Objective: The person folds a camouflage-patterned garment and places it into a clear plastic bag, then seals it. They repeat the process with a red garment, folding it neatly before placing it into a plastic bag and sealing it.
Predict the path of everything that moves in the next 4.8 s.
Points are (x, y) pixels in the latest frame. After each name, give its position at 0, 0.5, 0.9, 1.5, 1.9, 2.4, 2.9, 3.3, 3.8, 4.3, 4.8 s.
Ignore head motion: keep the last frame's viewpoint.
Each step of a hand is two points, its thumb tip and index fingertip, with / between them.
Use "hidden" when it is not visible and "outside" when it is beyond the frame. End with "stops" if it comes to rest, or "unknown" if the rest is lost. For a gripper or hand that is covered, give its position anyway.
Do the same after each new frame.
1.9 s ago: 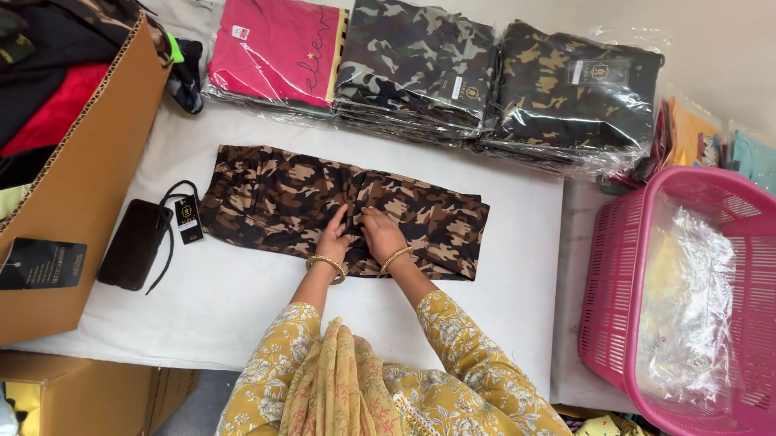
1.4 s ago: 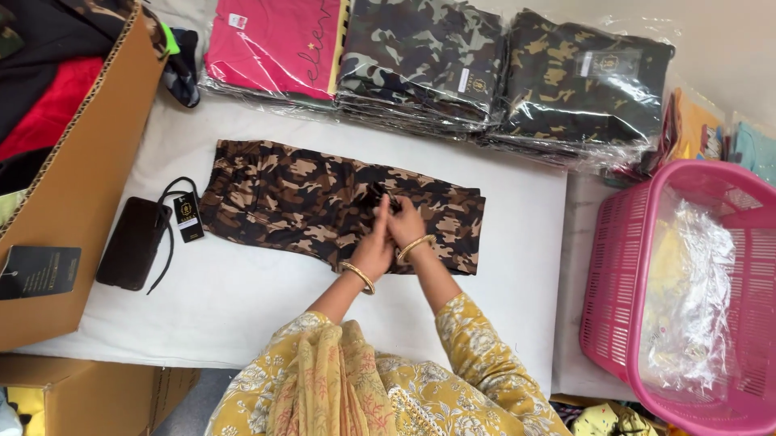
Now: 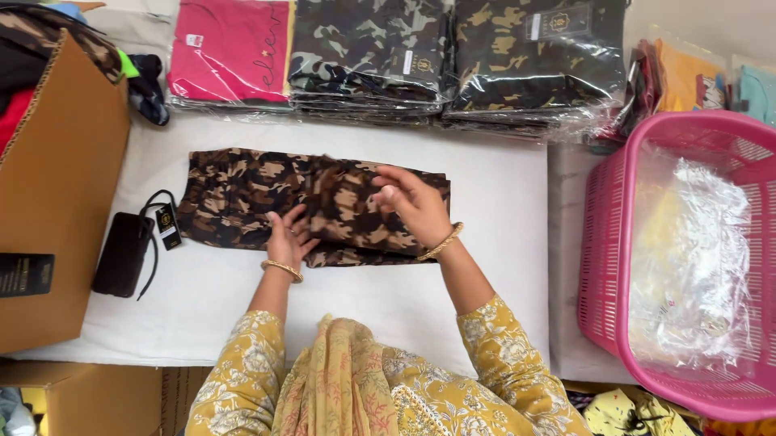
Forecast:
brown camouflage pants: (318, 208) (311, 203) (349, 212) (313, 202) (324, 209) (366, 130) (360, 205) (354, 209) (353, 206) (343, 199) (341, 203)
left hand: (270, 211)/(302, 205) (301, 225)/(295, 197) (328, 241)/(325, 206) (250, 218)/(252, 206) (276, 198)/(244, 181) (351, 161)/(346, 144) (342, 307)/(352, 290) (295, 239)/(276, 240) (299, 246)/(279, 243) (300, 256)/(304, 252) (280, 250)/(280, 247)
right hand: (388, 188)/(380, 171) (436, 212)/(442, 213) (473, 216)/(478, 217) (269, 199)/(279, 188) (361, 220)/(362, 218) (431, 243)/(426, 238) (441, 259)/(435, 255) (372, 258)/(371, 254) (331, 257)/(336, 243) (349, 251)/(358, 236) (352, 247)/(360, 226)

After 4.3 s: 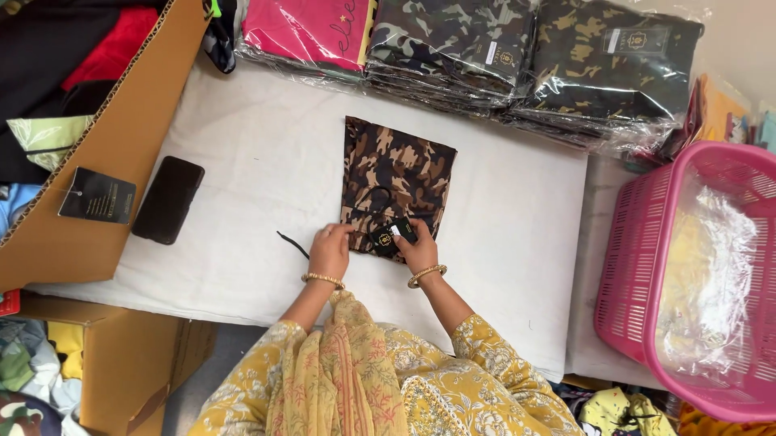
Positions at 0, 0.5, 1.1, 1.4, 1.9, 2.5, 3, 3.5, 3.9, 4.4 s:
brown camouflage pants: (395, 184) (396, 188) (399, 185) (396, 193) stops
left hand: (347, 235)/(351, 231) (335, 226)/(336, 223) (342, 279)/(339, 274) (338, 301)/(338, 281) (369, 276)/(368, 272) (379, 243)/(392, 228) (375, 238)/(399, 225) (385, 245)/(404, 231) (381, 244)/(406, 232) (378, 243)/(402, 226)
right hand: (395, 235)/(404, 223) (398, 232)/(408, 213) (402, 245)/(401, 245) (351, 278)/(359, 284) (383, 285)/(383, 282) (400, 268)/(396, 265) (393, 260)/(387, 250) (392, 260)/(391, 252) (418, 293)/(427, 278) (387, 258)/(389, 245)

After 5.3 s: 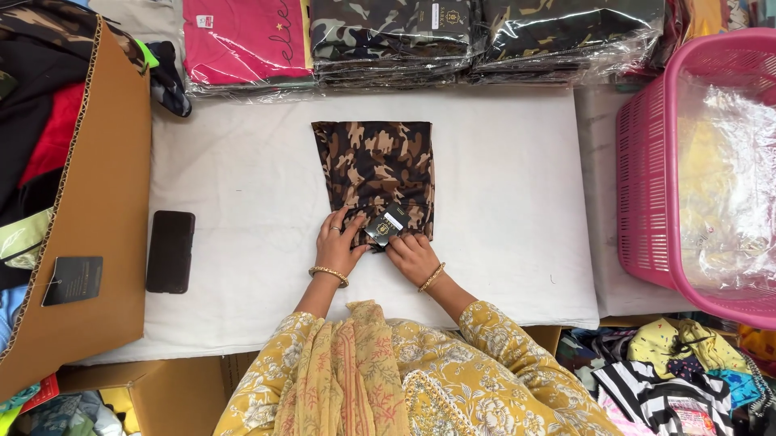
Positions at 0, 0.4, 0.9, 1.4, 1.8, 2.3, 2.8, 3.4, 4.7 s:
clear plastic bag: hidden hidden hidden hidden hidden (704, 171) (541, 100) (415, 201) (326, 158)
left hand: (368, 251)/(362, 217) (359, 240)/(366, 221) (357, 223)/(334, 214) (346, 228)/(337, 222) (334, 231)/(332, 226) (331, 229)/(326, 224) (343, 211)/(335, 200) (373, 215)/(373, 215) (339, 192)/(348, 181)
right hand: (396, 255)/(390, 245) (396, 232)/(402, 226) (410, 202)/(415, 197) (570, 170)/(581, 155) (639, 232)/(663, 204) (680, 195)/(685, 203) (529, 199)/(537, 210) (475, 220)/(490, 208) (420, 209)/(415, 219)

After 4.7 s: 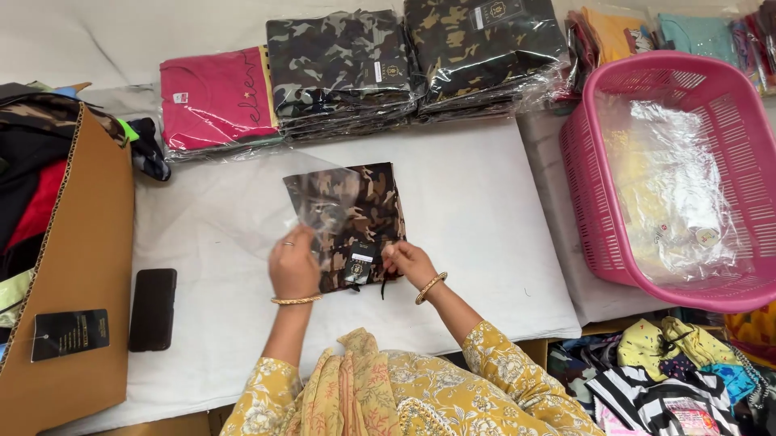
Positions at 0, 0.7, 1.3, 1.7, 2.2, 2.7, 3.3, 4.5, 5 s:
brown camouflage pants: (349, 225) (347, 218) (356, 225) (375, 251) (373, 231) (393, 240) (432, 228) (398, 292) (401, 292)
clear plastic bag: (291, 212) (249, 231) (249, 231) (249, 231) (249, 231) (266, 224) (300, 216) (273, 240) (285, 244)
left hand: (305, 241)/(312, 230) (328, 305)/(318, 292) (405, 301)/(367, 267) (333, 302)/(335, 288) (381, 299)/(373, 277) (295, 278)/(302, 258) (343, 269)/(345, 248) (325, 284)/(348, 243) (314, 269)/(329, 238)
right hand: (388, 247)/(385, 257) (370, 238)/(392, 220) (349, 260)/(370, 238) (397, 258)/(396, 249) (355, 274)/(385, 256) (398, 253)/(403, 240) (448, 251)/(449, 233) (424, 294)/(411, 293) (438, 305)/(426, 293)

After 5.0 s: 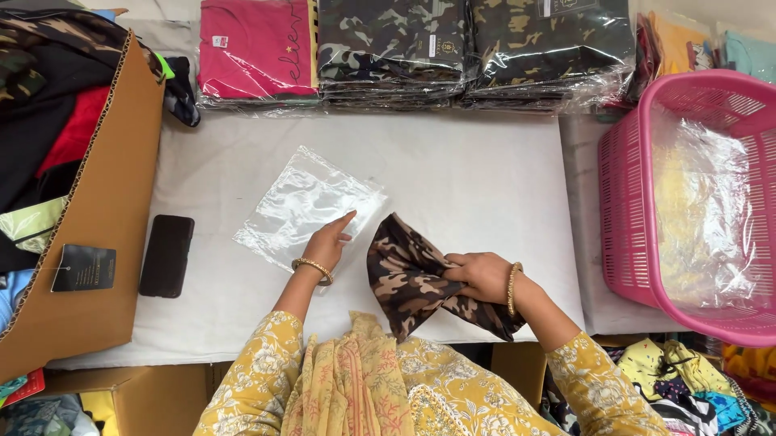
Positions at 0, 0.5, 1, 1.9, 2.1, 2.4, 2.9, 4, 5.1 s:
brown camouflage pants: (427, 279) (435, 273) (523, 219) (412, 254) (397, 259) (403, 229) (403, 229) (404, 208) (409, 203)
clear plastic bag: (309, 212) (295, 219) (366, 179) (344, 179) (344, 189) (409, 200) (397, 193) (403, 201) (408, 195)
left hand: (335, 242)/(355, 213) (344, 260)/(370, 233) (396, 248)/(408, 237) (389, 236)/(399, 221) (388, 233)/(409, 211) (437, 263)/(452, 239) (439, 267)/(458, 252) (385, 268)/(368, 233) (400, 253)/(391, 250)
right hand: (460, 297)/(449, 283) (468, 281)/(453, 277) (546, 248)/(544, 230) (423, 260)/(416, 253) (403, 252)/(400, 255) (409, 248)/(407, 244) (398, 253)/(397, 234) (418, 236)/(411, 208) (391, 201)/(387, 173)

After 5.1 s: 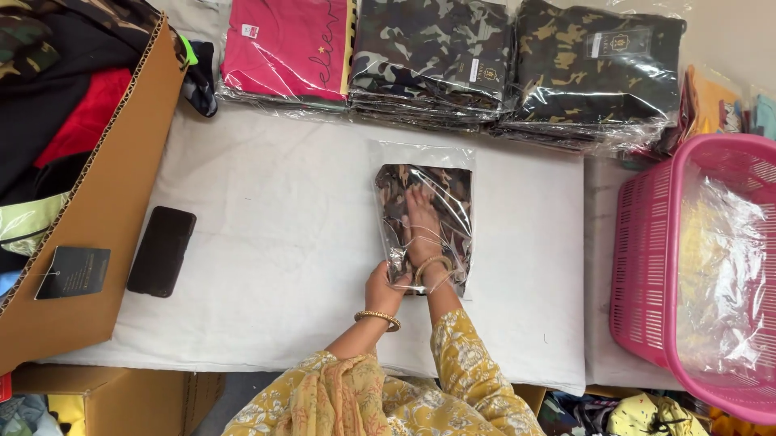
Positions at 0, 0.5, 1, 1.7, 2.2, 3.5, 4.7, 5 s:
clear plastic bag: (424, 216) (421, 207) (426, 203) (430, 203) (436, 223) (428, 222) (443, 220) (439, 224)
left hand: (407, 274)/(398, 268) (400, 275)/(391, 269) (402, 275)/(394, 269) (399, 269)/(391, 271) (387, 270)/(390, 277) (378, 269)/(377, 263) (483, 304)/(492, 287) (479, 313)/(485, 296)
right hand: (407, 220)/(407, 191) (373, 192)/(378, 187) (392, 181)/(390, 171) (389, 188)/(393, 162) (408, 302)/(416, 267) (397, 259)/(396, 237) (420, 229)/(423, 204) (377, 202)/(384, 174)

